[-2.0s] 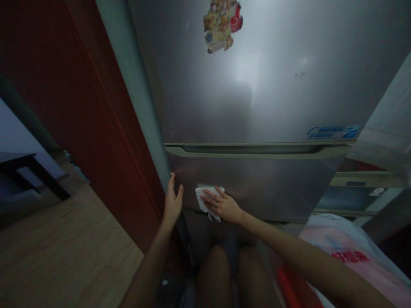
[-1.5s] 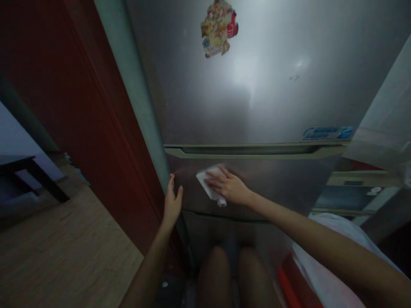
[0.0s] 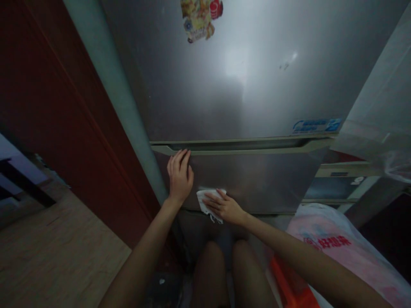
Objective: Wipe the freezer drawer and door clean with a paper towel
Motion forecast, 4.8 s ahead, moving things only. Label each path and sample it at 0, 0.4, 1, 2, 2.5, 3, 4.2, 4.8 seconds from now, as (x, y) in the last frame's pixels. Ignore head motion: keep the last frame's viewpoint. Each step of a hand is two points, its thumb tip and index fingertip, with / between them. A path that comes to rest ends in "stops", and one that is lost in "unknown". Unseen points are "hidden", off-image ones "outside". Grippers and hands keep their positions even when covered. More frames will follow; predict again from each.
white paper towel: (210, 203) (216, 186) (220, 212) (224, 210) (226, 168) (223, 210) (230, 205) (221, 208)
right hand: (213, 211)/(205, 206) (221, 195)/(212, 190) (223, 219)/(215, 214) (226, 219)/(218, 214) (229, 175)/(218, 170) (226, 219)/(219, 214) (233, 213)/(226, 211) (220, 213)/(218, 211)

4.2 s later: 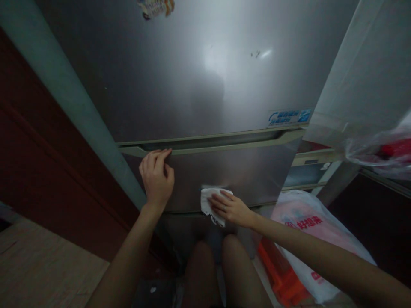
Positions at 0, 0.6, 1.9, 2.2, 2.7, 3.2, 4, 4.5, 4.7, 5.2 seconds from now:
white paper towel: (215, 204) (206, 207) (291, 148) (288, 166) (279, 180) (286, 168) (281, 146) (269, 199) (267, 195) (275, 148)
left hand: (166, 165)/(172, 151) (168, 164)/(172, 151) (184, 164)/(183, 147) stops
right hand: (218, 212)/(211, 209) (206, 212)/(204, 211) (287, 145)/(283, 147) (284, 165)/(279, 165) (282, 175)/(276, 175) (284, 167)/(277, 169) (282, 141)/(274, 145) (266, 199)/(262, 200) (267, 191)/(262, 191) (272, 150)/(266, 148)

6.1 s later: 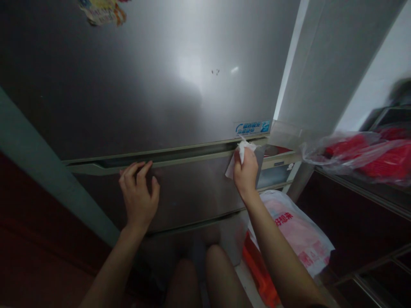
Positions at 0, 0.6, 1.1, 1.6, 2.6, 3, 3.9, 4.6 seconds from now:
white paper towel: (240, 157) (233, 208) (232, 161) (232, 207) (227, 181) (225, 211) (221, 192) (213, 189)
right hand: (237, 157)/(233, 156) (233, 217)/(227, 208) (232, 162)/(226, 158) (232, 215)/(226, 205) (226, 191)/(222, 183) (227, 218)/(220, 211) (221, 203)/(215, 196) (214, 183)/(211, 181)

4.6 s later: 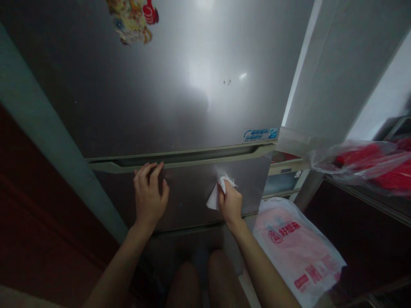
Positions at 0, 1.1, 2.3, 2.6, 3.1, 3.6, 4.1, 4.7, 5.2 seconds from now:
white paper towel: (220, 192) (217, 222) (190, 205) (196, 182) (216, 201) (206, 193) (207, 219) (208, 170) (201, 223)
left hand: (165, 179)/(163, 163) (173, 198)/(167, 177) (176, 212)/(196, 194) (192, 189)/(206, 177) (215, 208)/(228, 201) (207, 201)/(217, 195) (210, 227)/(217, 222) (210, 182)/(221, 175) (202, 233)/(208, 229)
right hand: (221, 187)/(217, 184) (218, 221)/(215, 216) (233, 220)/(227, 216) (241, 209)/(234, 207) (258, 187)/(255, 175) (253, 192)/(254, 176) stops

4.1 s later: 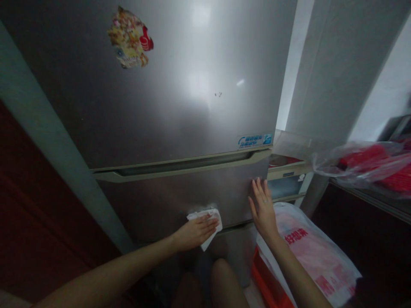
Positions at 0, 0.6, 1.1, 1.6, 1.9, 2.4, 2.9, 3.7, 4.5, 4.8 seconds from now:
white paper towel: (207, 226) (206, 177) (201, 231) (204, 183) (205, 234) (191, 181) (195, 230) (189, 237) (179, 214) (176, 232)
left hand: (210, 234)/(217, 230) (207, 188)/(218, 182) (203, 241)/(209, 237) (207, 194)/(218, 187) (211, 243)/(216, 239) (194, 192)/(206, 184) (198, 240)/(203, 236) (192, 245)/(197, 243) (178, 225)/(189, 219) (176, 243)/(184, 240)

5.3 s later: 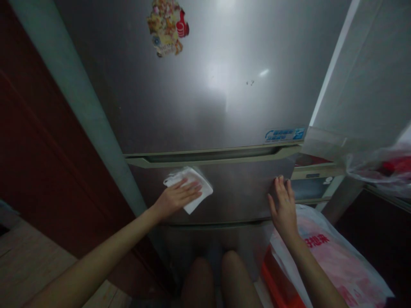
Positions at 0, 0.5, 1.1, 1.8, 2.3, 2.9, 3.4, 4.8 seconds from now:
white paper towel: (191, 187) (199, 200) (212, 220) (228, 205) (197, 197) (150, 176) (157, 177) (149, 199)
left hand: (189, 198)/(201, 194) (199, 208)/(208, 205) (215, 228)/(219, 227) (230, 214)/(236, 211) (197, 206)/(207, 203) (146, 189)/(159, 174) (159, 188)/(161, 182) (152, 197)/(154, 206)

